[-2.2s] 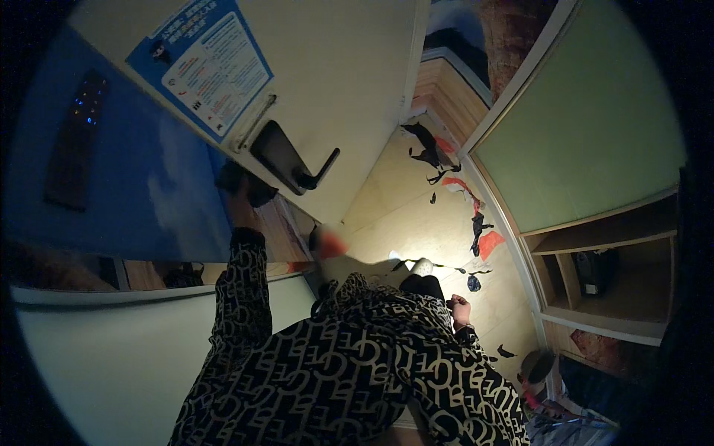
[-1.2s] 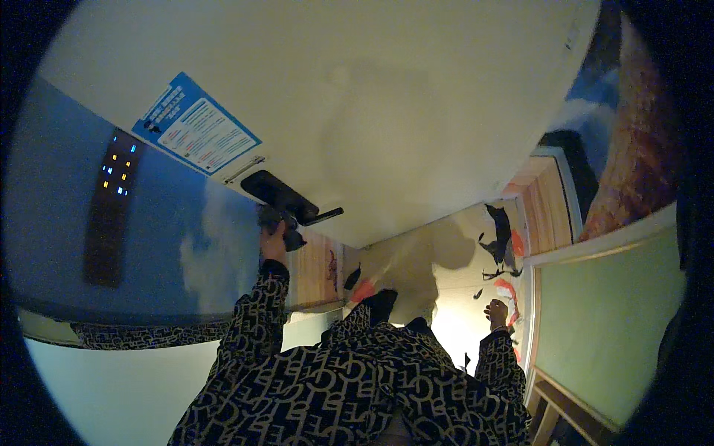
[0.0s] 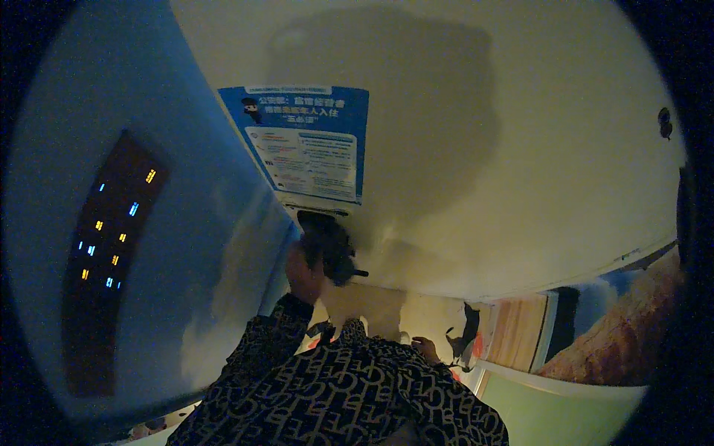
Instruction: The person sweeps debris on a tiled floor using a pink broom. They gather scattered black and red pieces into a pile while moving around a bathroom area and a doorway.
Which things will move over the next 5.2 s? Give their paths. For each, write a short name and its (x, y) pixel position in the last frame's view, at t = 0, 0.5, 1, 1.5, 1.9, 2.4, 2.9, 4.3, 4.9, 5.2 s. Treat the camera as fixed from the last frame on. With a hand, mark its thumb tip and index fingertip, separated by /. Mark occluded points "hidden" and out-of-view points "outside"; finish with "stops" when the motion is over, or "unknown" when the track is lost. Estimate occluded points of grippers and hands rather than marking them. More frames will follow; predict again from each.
purple and gray cloth: (328, 248) (309, 192) (373, 88) outside (578, 177) (539, 203) (625, 125) (505, 282) (494, 286) (524, 369)
left hand: (320, 255)/(305, 238) (325, 208)/(289, 186) (447, 152)/(445, 99) outside (582, 204)/(617, 180) (519, 235)/(546, 217) (623, 180)/(636, 138) (505, 291)/(509, 288) (497, 297)/(495, 298) (530, 365)/(532, 359)
right hand: (412, 340)/(411, 337) (439, 326)/(440, 326) (442, 300)/(443, 302) (450, 306)/(449, 310) (455, 319)/(454, 325) (443, 352)/(443, 358) (431, 355)/(426, 361) (429, 396)/(426, 397) (471, 376)/(471, 376) (503, 390)/(500, 393)

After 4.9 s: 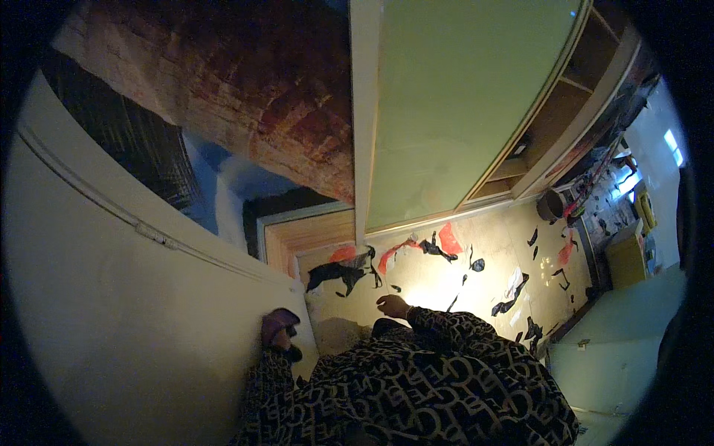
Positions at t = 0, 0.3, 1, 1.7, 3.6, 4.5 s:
purple and gray cloth: (279, 328) (348, 266) (455, 167) (490, 102) (551, 189) (592, 218)
left hand: (288, 320)/(290, 317) (341, 265)/(335, 255) (429, 180)/(426, 170) (457, 139)/(456, 141) (551, 194)/(550, 176) (596, 207)/(598, 212)
right hand: (376, 309)/(377, 303) (380, 286)/(384, 273) (460, 165)/(462, 157) (480, 107)/(491, 92) (550, 189)/(545, 186) (591, 224)/(592, 227)

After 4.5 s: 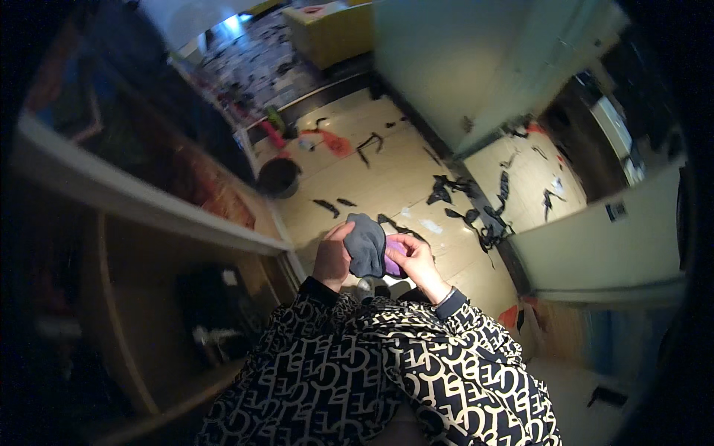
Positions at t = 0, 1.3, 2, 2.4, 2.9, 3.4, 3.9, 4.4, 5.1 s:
purple and gray cloth: (374, 248) (543, 203) (561, 137) (562, 130) (576, 111) (574, 89) (564, 74) (561, 74) (550, 60)
left hand: (351, 237)/(356, 224) (536, 173)/(535, 178) (562, 123)/(562, 129) (555, 115)/(558, 120) (572, 93)/(575, 97) (578, 80)/(579, 83) (567, 66)/(565, 69) (563, 63)/(561, 65) (548, 63)/(544, 57)
right hand: (387, 253)/(388, 241) (560, 210)/(559, 206) (558, 147)/(559, 146) (571, 138)/(570, 138) (580, 128)/(581, 129) (569, 101)/(570, 97) (564, 81)/(563, 78) (562, 73)/(559, 70) (549, 57)/(546, 61)

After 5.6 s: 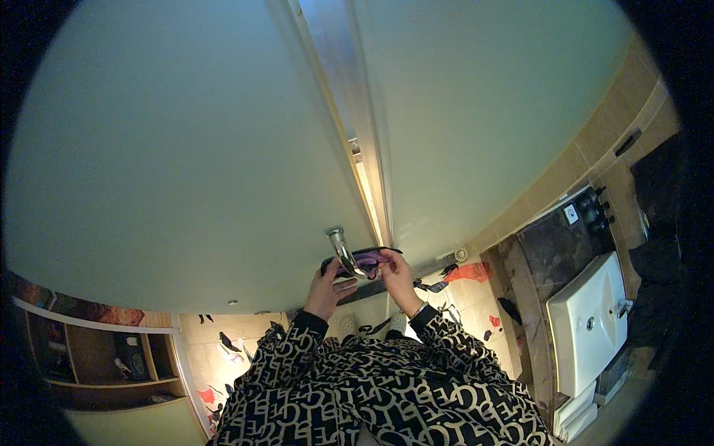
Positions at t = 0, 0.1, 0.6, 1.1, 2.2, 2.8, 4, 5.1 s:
left hand: (339, 271)/(340, 266) (341, 272)/(341, 264) (325, 272)/(326, 266) (327, 276)/(324, 274) (338, 334)/(332, 323) (288, 389)/(288, 388) (230, 395)/(235, 394) (157, 315)/(161, 316)
right hand: (379, 268)/(379, 253) (376, 270)/(379, 255) (382, 272)/(391, 262) (391, 274)/(392, 269) (406, 305)/(406, 302) (375, 307)/(377, 311) (199, 325)/(203, 323) (211, 261)/(210, 264)

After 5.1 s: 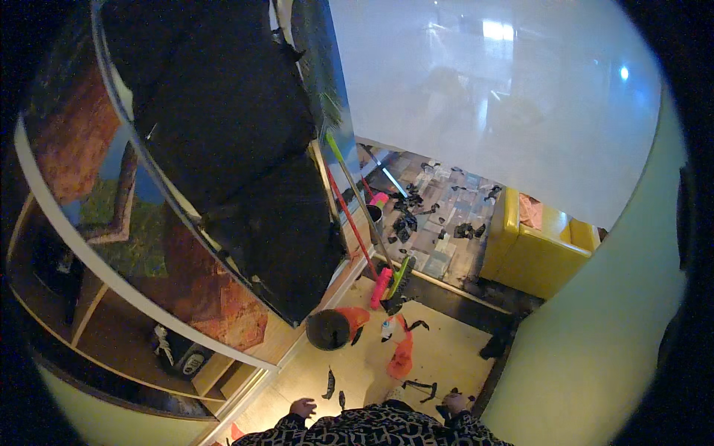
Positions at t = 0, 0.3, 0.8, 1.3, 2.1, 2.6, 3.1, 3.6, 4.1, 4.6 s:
pink broom: (359, 240) (359, 240) (359, 240) (365, 236) (418, 284) (459, 365) (463, 372) (482, 326) (492, 305) (479, 325)
left hand: (316, 401)/(317, 398) (332, 324)/(331, 319) (364, 206)/(361, 203) (359, 191)/(360, 199) (467, 268)/(468, 266) (492, 321)/(502, 322) (484, 317)/(485, 320) (464, 327)/(471, 330) (474, 316)/(479, 316) (444, 326)/(453, 312)
right hand: (448, 394)/(445, 398) (462, 365)/(460, 368) (463, 360)/(462, 363) (440, 348)/(440, 353) (459, 270)/(455, 268) (483, 343)/(479, 341) (469, 355)/(468, 358) (447, 338)/(456, 340) (487, 302)/(493, 301) (471, 312)/(477, 317)

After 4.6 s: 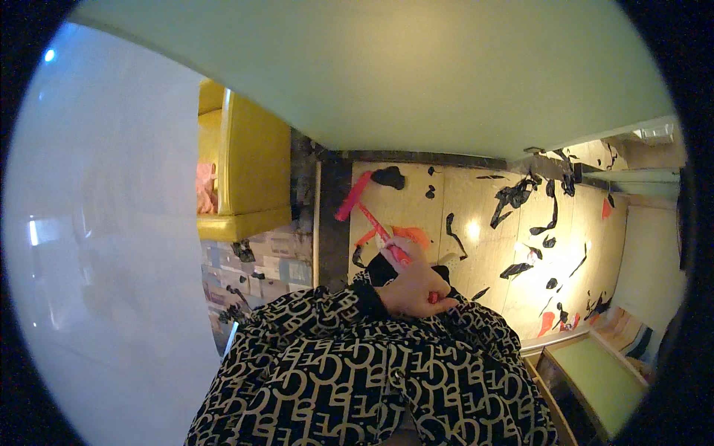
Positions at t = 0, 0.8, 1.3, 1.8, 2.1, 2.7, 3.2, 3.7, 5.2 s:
pink broom: (377, 226) (407, 222) (422, 226) (369, 216) (419, 221) (362, 218) (402, 225) (478, 243) (523, 248)
crumpled black plastic scrap: (388, 177) (444, 187) (465, 196) (465, 196) (465, 196) (465, 196) (465, 196) (510, 223) (579, 284)
left hand: (450, 305)/(424, 300) (440, 309)/(412, 304) (452, 311)/(428, 302) (434, 277)/(414, 277) (451, 303)/(429, 298) (414, 281)/(395, 276) (434, 298)/(411, 296) (485, 329)/(469, 319) (534, 329)/(528, 322)
right hand: (385, 256)/(389, 245) (387, 239)/(390, 237) (401, 241)/(406, 240) (360, 228)/(364, 225) (395, 237)/(399, 233) (351, 239)/(353, 235) (377, 241)/(381, 237) (438, 257)/(441, 252) (487, 252)/(492, 243)

